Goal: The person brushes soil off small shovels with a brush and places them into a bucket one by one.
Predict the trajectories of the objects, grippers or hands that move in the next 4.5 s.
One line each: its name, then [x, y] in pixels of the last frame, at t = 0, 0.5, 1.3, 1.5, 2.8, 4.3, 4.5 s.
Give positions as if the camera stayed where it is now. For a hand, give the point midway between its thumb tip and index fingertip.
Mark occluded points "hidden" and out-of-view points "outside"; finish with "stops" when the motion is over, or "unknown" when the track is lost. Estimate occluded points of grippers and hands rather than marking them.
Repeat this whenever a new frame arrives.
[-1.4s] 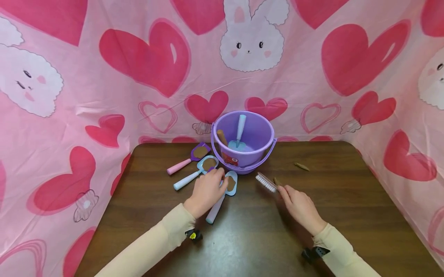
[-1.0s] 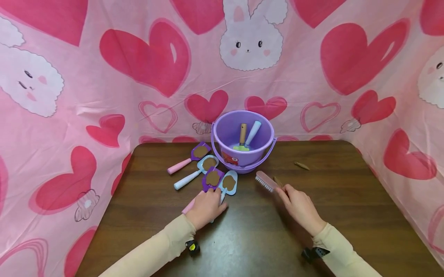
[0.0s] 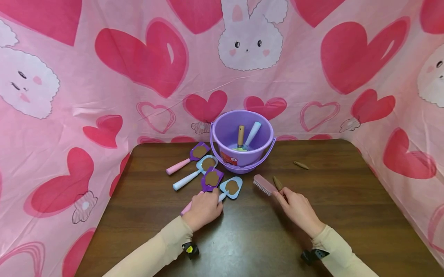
pink scrub brush: [268, 189] [260, 191] [261, 187] [259, 189] [259, 188] [257, 187] [261, 186]
light blue toy shovel: [225, 195] [242, 191] [245, 187] stops
left hand: [218, 202] [233, 200] [237, 198] stops
right hand: [278, 198] [267, 203] [270, 200] stops

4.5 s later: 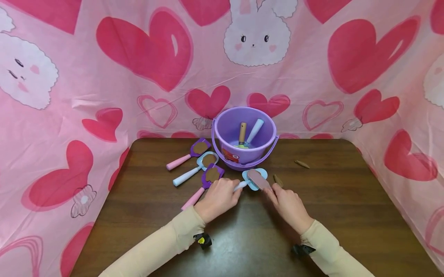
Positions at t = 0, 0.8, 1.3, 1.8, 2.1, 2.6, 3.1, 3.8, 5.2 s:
pink scrub brush: [262, 184] [263, 184] [260, 185] [267, 182] [265, 184] [262, 185] [262, 186] [281, 176] [272, 190]
light blue toy shovel: [246, 183] [247, 184] [246, 183] [246, 185] [248, 187] [250, 185] [250, 185] [250, 185] [255, 183]
left hand: [239, 192] [239, 194] [237, 193] [238, 196] [240, 196] [241, 194] [243, 195] [242, 196] [248, 193]
right hand: [271, 196] [271, 196] [269, 196] [274, 194] [273, 196] [272, 197] [273, 198] [287, 189] [278, 202]

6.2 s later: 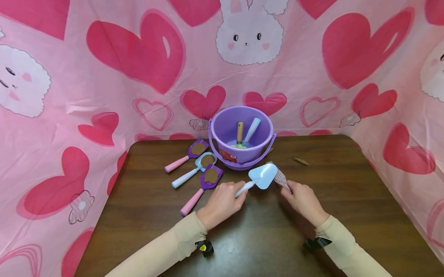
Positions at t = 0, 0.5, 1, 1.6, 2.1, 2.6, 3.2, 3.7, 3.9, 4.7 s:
pink scrub brush: [282, 181] [277, 183] [272, 190] [286, 177] [277, 181] [274, 184] [271, 186] [265, 189] stops
light blue toy shovel: [253, 182] [256, 182] [256, 182] [256, 180] [242, 148] [236, 143] [232, 141] [248, 141] stops
left hand: [246, 193] [248, 193] [248, 192] [248, 188] [231, 157] [231, 138] [230, 139] [212, 158] [206, 170] [194, 202]
right hand: [284, 192] [281, 194] [277, 200] [288, 191] [285, 192] [282, 196] [280, 197] [276, 199] stops

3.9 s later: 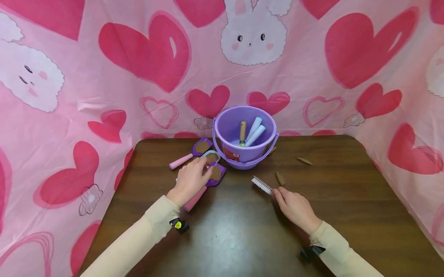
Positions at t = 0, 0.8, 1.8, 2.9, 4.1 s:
pink scrub brush: [266, 188] [268, 186] [258, 185] [261, 182] [255, 184]
purple shovel with pink handle: [207, 187] [205, 190] [225, 187] [233, 182] [237, 182]
left hand: [210, 167] [197, 198] [218, 198] [230, 193] [233, 194]
right hand: [278, 197] [276, 195] [265, 195] [268, 194] [263, 195]

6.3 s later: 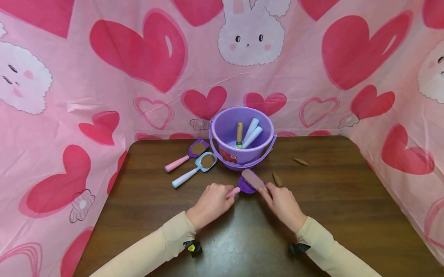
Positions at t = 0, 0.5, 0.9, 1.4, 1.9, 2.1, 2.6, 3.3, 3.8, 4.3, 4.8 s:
pink scrub brush: [257, 185] [255, 188] [264, 182] [258, 185] [257, 186] [264, 181] [261, 183] [264, 183] [259, 186] [277, 175] [266, 190]
right hand: [264, 195] [263, 198] [269, 192] [264, 196] [263, 197] [269, 193] [267, 195] [272, 194] [266, 198] [282, 188] [272, 198]

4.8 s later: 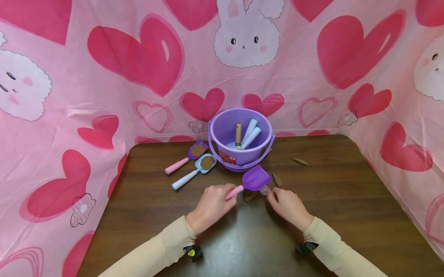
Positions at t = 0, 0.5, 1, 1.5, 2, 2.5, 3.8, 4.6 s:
pink scrub brush: [265, 190] [272, 187] [272, 188] [265, 192] [264, 192] [274, 183] [273, 185] [272, 188]
purple shovel with pink handle: [243, 187] [245, 187] [245, 187] [245, 187] [246, 187] [243, 189] [233, 141] [227, 137]
left hand: [236, 194] [237, 198] [237, 198] [236, 198] [238, 196] [233, 200] [230, 139] [228, 133]

